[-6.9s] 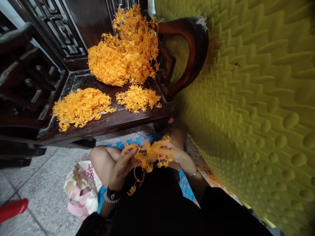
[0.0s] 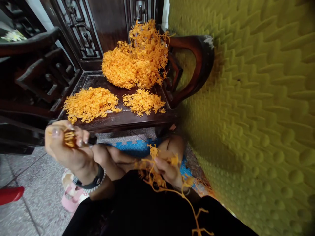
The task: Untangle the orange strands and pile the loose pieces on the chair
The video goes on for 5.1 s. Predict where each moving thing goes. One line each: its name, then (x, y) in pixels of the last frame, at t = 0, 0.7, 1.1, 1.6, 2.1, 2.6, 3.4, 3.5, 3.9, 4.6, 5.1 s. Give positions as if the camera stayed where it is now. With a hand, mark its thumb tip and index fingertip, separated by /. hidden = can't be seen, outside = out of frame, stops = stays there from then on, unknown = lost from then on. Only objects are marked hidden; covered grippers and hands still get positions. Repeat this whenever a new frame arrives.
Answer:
orange strand with leafy tufts: (161, 172) (162, 171) (172, 170) (173, 175) (174, 168) (172, 160) (169, 160) (167, 160) (165, 157) (163, 149) (162, 140)
wide pile of loose orange pieces: (91, 104) (91, 104) (91, 104) (91, 104) (91, 104) (91, 104) (91, 104) (91, 104) (91, 104) (88, 95) (95, 84)
small pile of loose orange pieces: (144, 102) (144, 102) (144, 102) (144, 102) (144, 102) (147, 103) (137, 105) (131, 103) (120, 103) stops
left hand: (64, 125)/(74, 129) (139, 141)/(134, 154) (86, 136)/(98, 126) (160, 151)/(151, 154) (116, 90)/(120, 90) (157, 98)/(153, 95) (140, 107)/(139, 96) (135, 107)/(134, 96) (127, 109)/(124, 90) (101, 104)/(79, 89) (89, 91)/(88, 77)
right hand: (153, 159)/(164, 176) (142, 159)/(161, 169) (158, 148)/(167, 160) (145, 157)/(154, 160) (160, 144)/(167, 158) (167, 135)/(171, 152) (165, 133)/(168, 150) (163, 133)/(167, 149) (160, 130)/(164, 147) (162, 124)/(165, 139) (164, 123)/(167, 138)

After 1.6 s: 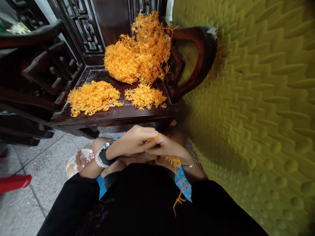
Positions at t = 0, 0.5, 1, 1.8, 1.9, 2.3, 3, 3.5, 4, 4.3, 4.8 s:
orange strand with leafy tufts: (171, 164) (173, 158) (171, 152) (168, 152) (166, 151) (164, 149) (163, 141) (162, 133) (162, 131) stops
wide pile of loose orange pieces: (93, 98) (93, 98) (93, 98) (93, 98) (93, 98) (93, 98) (91, 89) (97, 79) (94, 78) (91, 79) (88, 79)
small pile of loose orange pieces: (145, 96) (145, 96) (148, 98) (138, 99) (133, 98) (122, 97) stops
left hand: (159, 141)/(151, 144) (117, 82)/(121, 82) (158, 93)/(154, 90) (141, 102)/(140, 91) (136, 102)/(135, 91) (128, 104)/(125, 85) (102, 98)/(82, 84) (92, 86)/(90, 72) (110, 74)/(109, 71) (105, 80)/(107, 77) (126, 67)/(123, 64)
right hand: (145, 147)/(153, 151) (160, 136)/(166, 150) (167, 127)/(170, 144) (165, 126)/(168, 142) (163, 125)/(166, 141) (160, 123)/(164, 139) (162, 117)/(165, 132) (164, 117)/(167, 131) (163, 114)/(167, 128) stops

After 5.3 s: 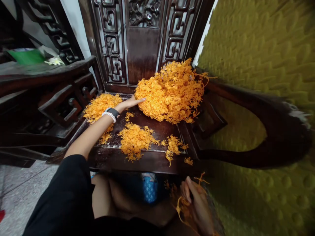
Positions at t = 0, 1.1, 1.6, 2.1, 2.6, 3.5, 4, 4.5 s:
orange strand with leafy tufts: (185, 205) outside outside outside outside outside (164, 222) outside
small pile of loose orange pieces: (135, 140) (135, 140) (109, 137) (80, 137) (84, 141) stops
right hand: (186, 176)/(189, 198) (202, 208)/outside (198, 207)/outside (189, 210)/outside (189, 209)/(193, 231) (173, 209)/(161, 201) (164, 203)/(166, 215) outside

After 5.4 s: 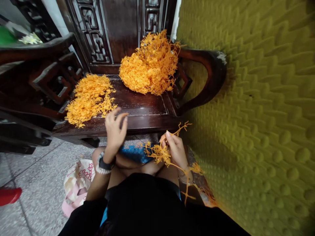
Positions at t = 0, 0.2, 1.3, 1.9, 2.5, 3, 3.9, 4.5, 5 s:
orange strand with leafy tufts: (165, 155) (165, 158) (157, 152) (152, 149) (151, 148) (126, 160) (149, 144) (159, 153) (170, 154)
small orange tuft: hidden hidden hidden hidden (158, 138) (156, 110) (154, 113) stops
left hand: (127, 120)/(129, 116) (157, 144)/(158, 138) (151, 146)/(150, 150) (151, 147)/(150, 137) (150, 147)/(148, 135) (107, 154)/(110, 131) (114, 149)/(131, 140) (139, 154)/(140, 165) (139, 148)/(140, 157)
right hand: (167, 132)/(162, 144) (159, 133)/(158, 145) (151, 146)/(154, 148) (158, 135)/(158, 140) (152, 142)/(153, 147) (155, 112)/(153, 114) (147, 132)/(142, 135) (166, 140)/(172, 153) (167, 140)/(169, 150)

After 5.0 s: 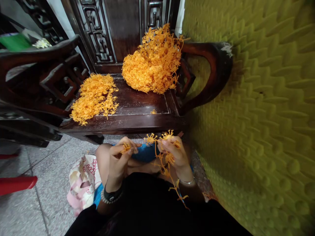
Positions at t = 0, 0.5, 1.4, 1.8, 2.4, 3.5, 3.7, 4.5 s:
orange strand with leafy tufts: (165, 154) (160, 154) (155, 155) (155, 162) (161, 157) (157, 158) (154, 157) (155, 151)
left hand: (132, 147)/(134, 156) (148, 146)/(144, 159) (133, 135)/(137, 138) (122, 135)/(123, 140) (145, 134)/(151, 135) (156, 157)/(153, 150) (148, 143)/(143, 150) (159, 151)/(155, 150)
right hand: (162, 140)/(165, 151) (158, 139)/(157, 151) (151, 143)/(149, 153) (148, 165)/(160, 173) (151, 149)/(164, 156) (146, 149)/(153, 155) (143, 151)/(154, 159) (163, 130)/(151, 129)

